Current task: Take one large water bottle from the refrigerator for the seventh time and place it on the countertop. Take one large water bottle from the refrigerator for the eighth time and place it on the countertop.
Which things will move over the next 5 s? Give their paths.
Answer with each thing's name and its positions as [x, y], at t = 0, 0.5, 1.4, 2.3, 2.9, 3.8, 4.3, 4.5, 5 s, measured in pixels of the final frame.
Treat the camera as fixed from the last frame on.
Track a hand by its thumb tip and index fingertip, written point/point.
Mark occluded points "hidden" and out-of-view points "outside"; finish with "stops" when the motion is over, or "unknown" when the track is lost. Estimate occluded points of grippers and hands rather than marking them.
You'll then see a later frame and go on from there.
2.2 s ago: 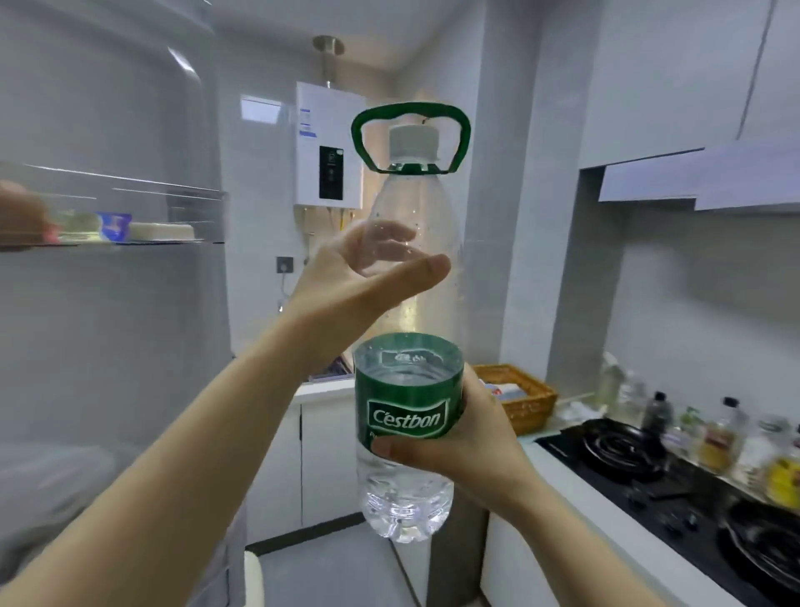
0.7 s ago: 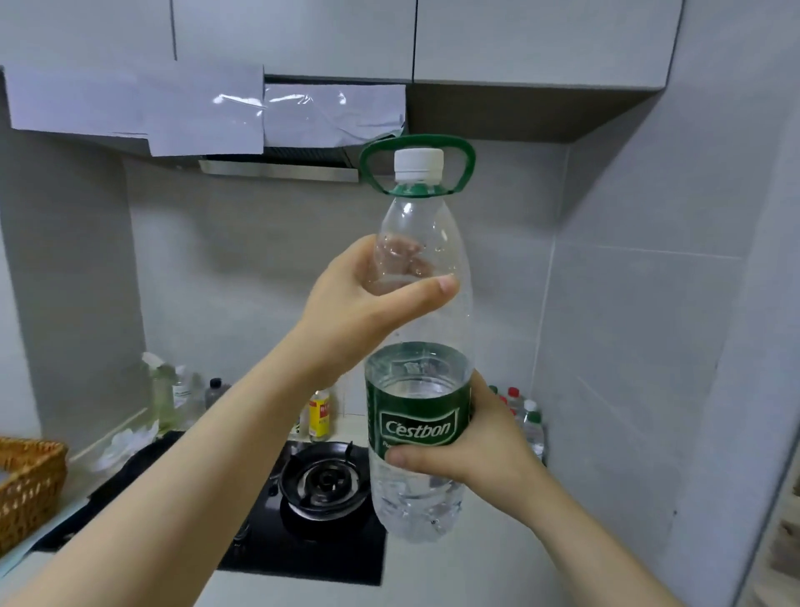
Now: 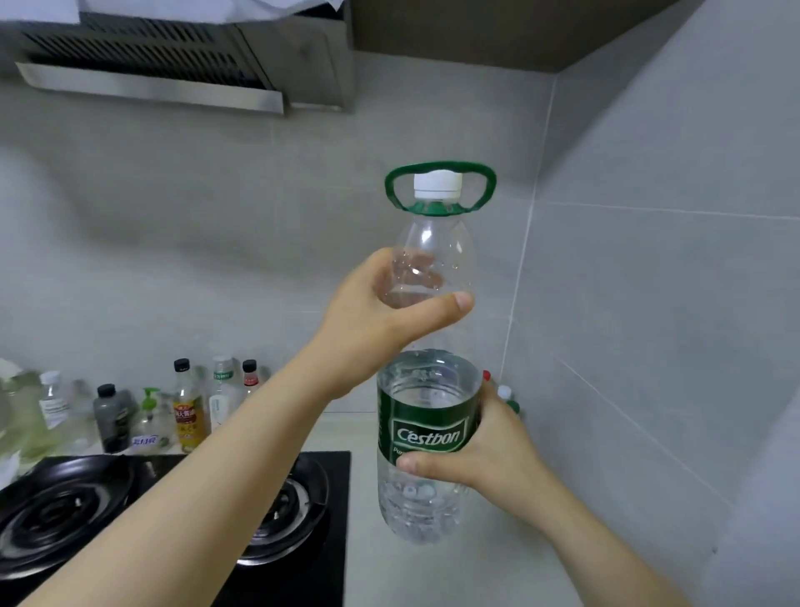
large clear water bottle with green label and handle: [430, 360] [474, 341] [499, 419] [525, 436] [531, 442] [499, 419] hidden hidden hidden
left hand: [474, 300]/[440, 257] [493, 311]/[464, 289] [512, 412]/[499, 389] [538, 432]/[524, 403] [548, 445]/[525, 414] [407, 387]/[404, 363] [320, 310]/[307, 282] [275, 305]/[251, 273] outside
right hand: [394, 469]/[422, 376] [445, 412]/[452, 360] [482, 478]/[495, 431] [509, 482]/[521, 450] [514, 491]/[528, 466] [446, 381]/[451, 359] [357, 293]/[357, 266] [308, 283]/[305, 249] outside

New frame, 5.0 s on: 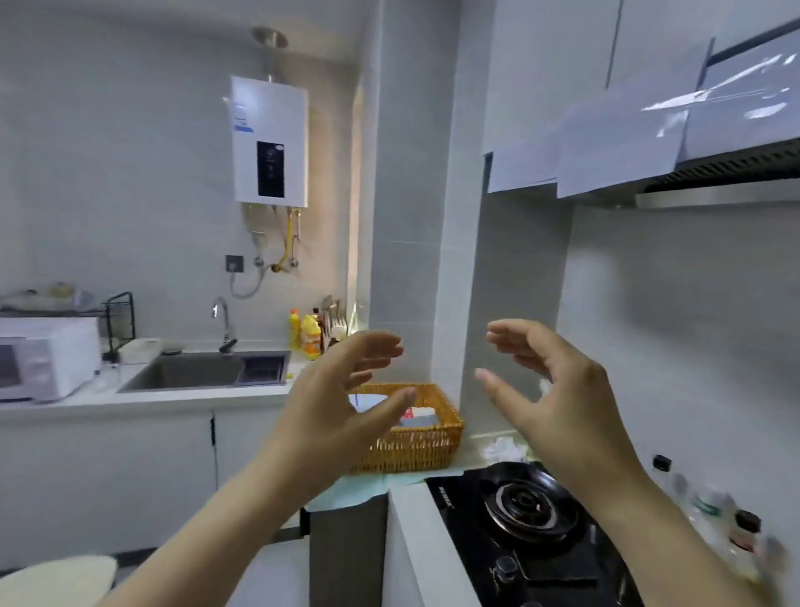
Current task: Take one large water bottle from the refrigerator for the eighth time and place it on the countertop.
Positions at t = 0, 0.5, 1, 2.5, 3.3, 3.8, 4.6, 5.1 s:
left hand: [416, 396]/[407, 343] outside outside unknown
right hand: [476, 379]/[485, 330] [3, 377]/[18, 316] outside unknown

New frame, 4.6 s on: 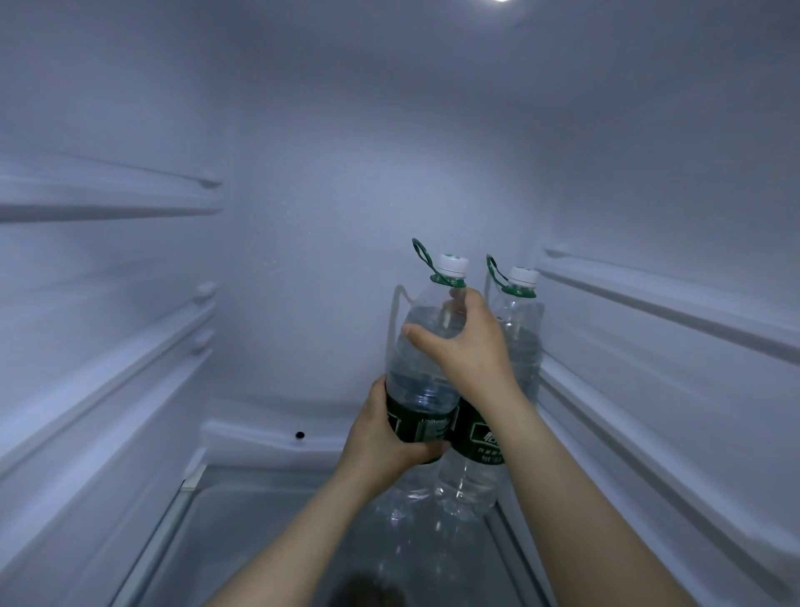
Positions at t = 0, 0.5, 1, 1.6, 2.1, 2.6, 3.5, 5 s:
large clear water bottle with green label and handle: [425, 382] [414, 391] [439, 457] [450, 565] outside hidden hidden hidden
left hand: [448, 447]/[409, 381] [440, 457]/[398, 406] [464, 546]/[414, 480] outside/[415, 591] outside unknown
right hand: [406, 323]/[450, 286] [386, 344]/[425, 304] [414, 369]/[464, 325] [422, 468]/[492, 378] outside unknown

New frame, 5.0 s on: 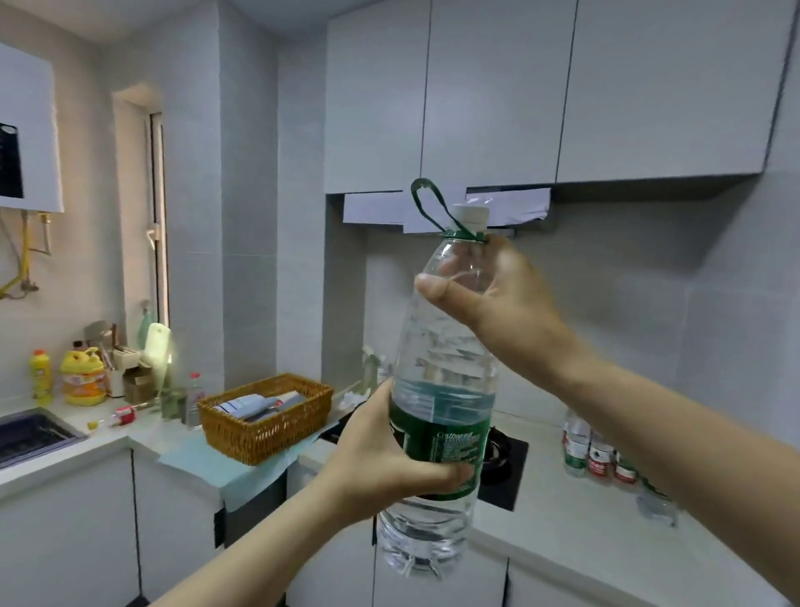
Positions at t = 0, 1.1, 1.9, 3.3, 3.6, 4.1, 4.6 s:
large clear water bottle with green label and handle: [442, 394] [584, 365] [596, 348] [607, 403] [611, 413] [617, 421] [621, 429]
left hand: [457, 466]/[442, 391] [602, 430]/[584, 378] [610, 397]/[599, 364] [611, 447]/[610, 427] [615, 457]/[614, 436] [625, 466]/[619, 449] [630, 472]/[620, 458]
right hand: [414, 272]/[441, 250] [570, 291]/[592, 279] [588, 305]/[602, 296] [607, 384]/[615, 381] [610, 396]/[617, 393] [613, 406]/[619, 399] [618, 409]/[626, 408]

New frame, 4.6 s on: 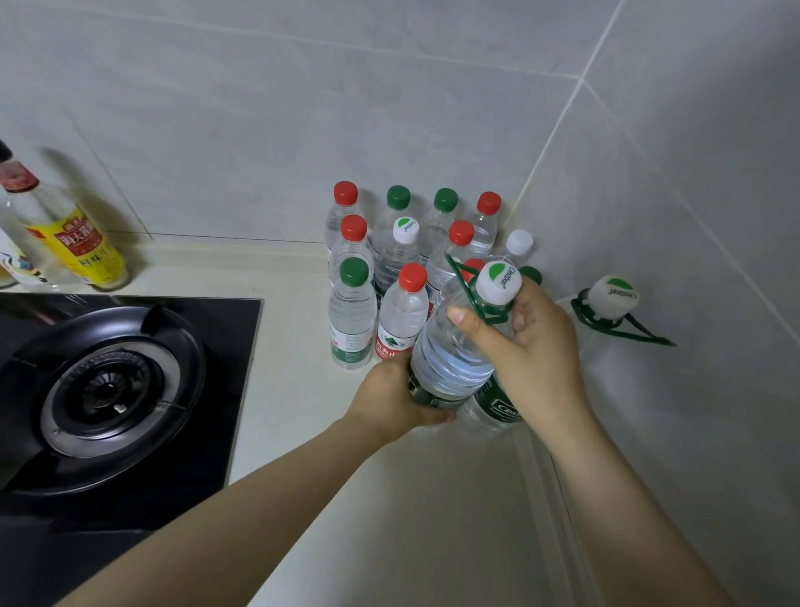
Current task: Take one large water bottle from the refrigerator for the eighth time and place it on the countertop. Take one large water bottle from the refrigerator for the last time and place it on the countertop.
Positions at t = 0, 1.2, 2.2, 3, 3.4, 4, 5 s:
large clear water bottle with green label and handle: [452, 357] [388, 528] hidden hidden hidden hidden hidden
left hand: [456, 417]/[436, 361] [106, 338]/[53, 217] unknown
right hand: [449, 307]/[468, 275] [259, 284]/[267, 181] unknown

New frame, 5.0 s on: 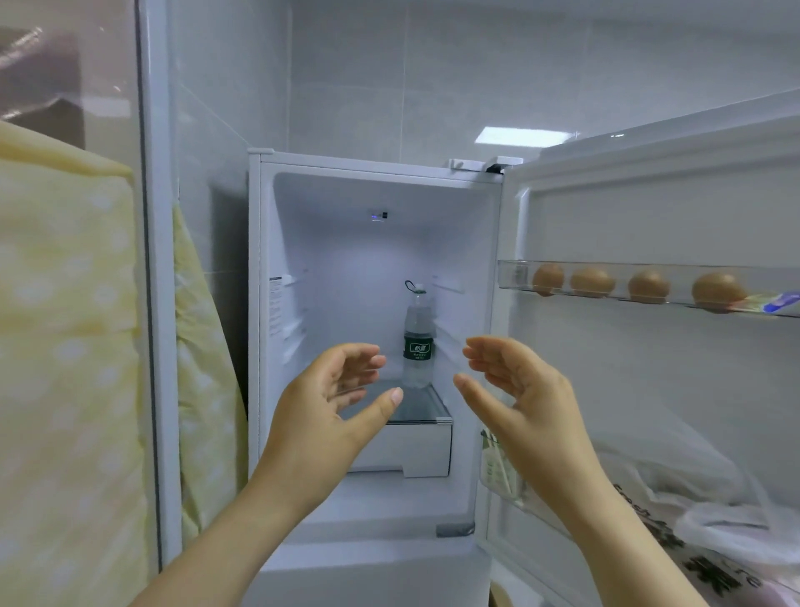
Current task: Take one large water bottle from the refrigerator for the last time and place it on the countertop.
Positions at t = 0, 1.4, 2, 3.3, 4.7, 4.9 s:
large clear water bottle with green label and handle: [419, 339] [419, 339] [419, 339] [416, 334] [392, 350] [388, 351]
left hand: [397, 397]/[383, 355] [371, 327]/[365, 312] [380, 336]/[375, 325] [423, 361]/[413, 347] [401, 385]/[389, 369] [397, 389]/[388, 372]
right hand: [456, 380]/[461, 343] [407, 314]/[412, 304] [411, 320]/[417, 313] [402, 311]/[422, 303] [376, 321]/[397, 309] [373, 322]/[394, 310]

